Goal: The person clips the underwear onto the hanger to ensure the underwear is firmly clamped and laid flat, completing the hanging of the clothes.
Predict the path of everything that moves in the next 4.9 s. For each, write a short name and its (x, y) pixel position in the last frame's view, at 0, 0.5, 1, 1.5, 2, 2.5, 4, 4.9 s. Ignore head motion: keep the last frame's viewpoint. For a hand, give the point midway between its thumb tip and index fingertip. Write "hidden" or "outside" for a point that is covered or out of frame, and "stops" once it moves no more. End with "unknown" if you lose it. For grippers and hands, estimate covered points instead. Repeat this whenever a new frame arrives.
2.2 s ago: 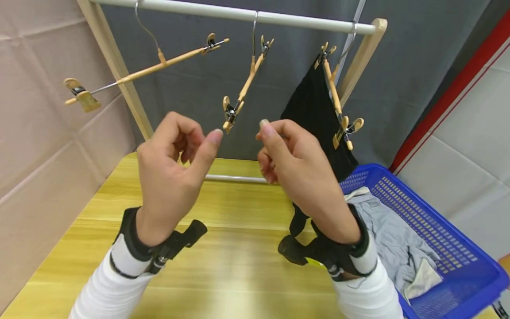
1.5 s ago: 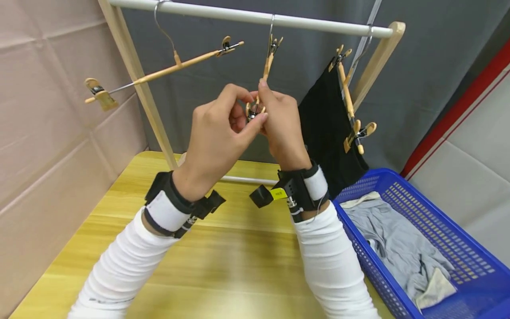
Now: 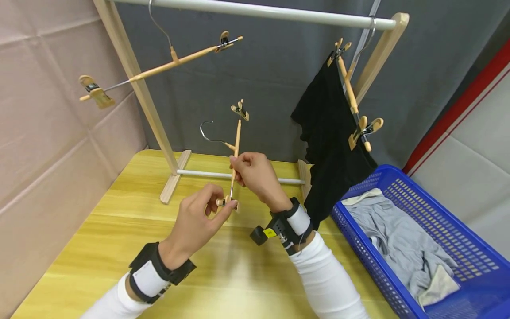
wooden clip hanger: hidden (229, 172) (221, 201) (210, 223) (209, 232) stops

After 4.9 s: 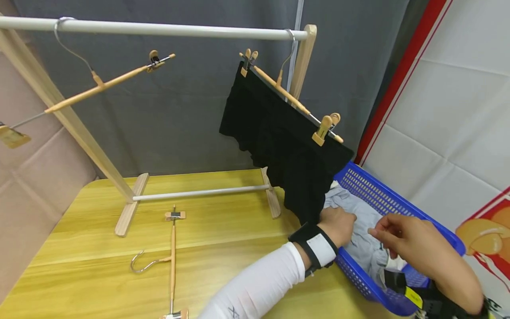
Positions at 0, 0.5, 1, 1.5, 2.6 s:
light gray underwear: (363, 229) (363, 228) (363, 231) (366, 216) hidden
left hand: (355, 232) (350, 232) (358, 215) (366, 199) unknown
right hand: (376, 237) (374, 236) (374, 229) (364, 223) unknown

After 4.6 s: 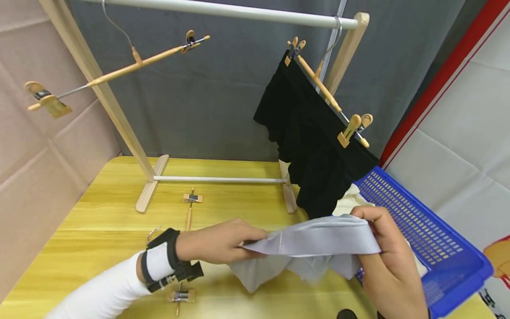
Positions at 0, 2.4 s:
light gray underwear: (309, 248) (290, 220)
left hand: (262, 256) (251, 147)

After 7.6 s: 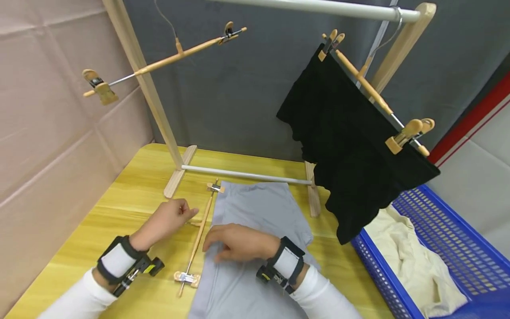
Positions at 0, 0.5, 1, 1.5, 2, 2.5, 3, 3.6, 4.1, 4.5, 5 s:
wooden clip hanger: (202, 225) (203, 225) (202, 224) (206, 218) (209, 216) (211, 215) (211, 214) (213, 211) (214, 211) (209, 216) (211, 214)
light gray underwear: hidden (256, 238) (256, 238) (258, 241) (257, 246) (256, 248) (256, 249) (255, 249) (255, 249) (253, 247) (248, 259)

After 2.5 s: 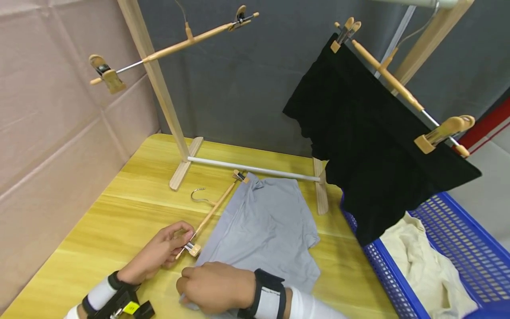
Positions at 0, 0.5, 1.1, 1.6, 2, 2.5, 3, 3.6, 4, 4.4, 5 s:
light gray underwear: (261, 244) (261, 245) (260, 245) (260, 245) (259, 242) (252, 254) (251, 256) (250, 255) (251, 259) (260, 244) (261, 246)
left hand: (193, 237) (192, 236) (191, 235) (194, 237) (185, 252) (184, 251) (186, 248) (189, 248) (189, 246) (186, 242) (187, 239)
right hand: (184, 306) (181, 302) (185, 296) (187, 297) (183, 292) (208, 249) (208, 254) (214, 253) (218, 262) (197, 283) (193, 284)

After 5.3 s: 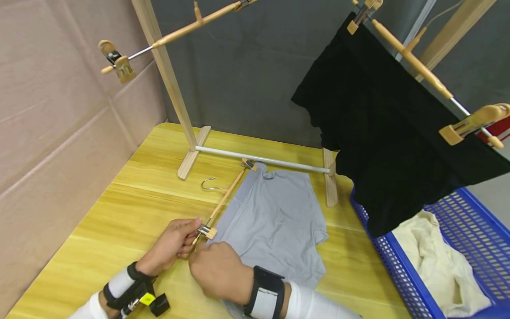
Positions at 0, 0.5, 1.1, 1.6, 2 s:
wooden clip hanger: (226, 194) (226, 194) (223, 194) (228, 198) (237, 200)
light gray underwear: (269, 237) (269, 237) (267, 225) (258, 243) (265, 250)
left hand: (198, 231) (200, 231) (198, 229) (217, 235) (228, 227)
right hand: (203, 273) (198, 274) (196, 244) (227, 203) (236, 205)

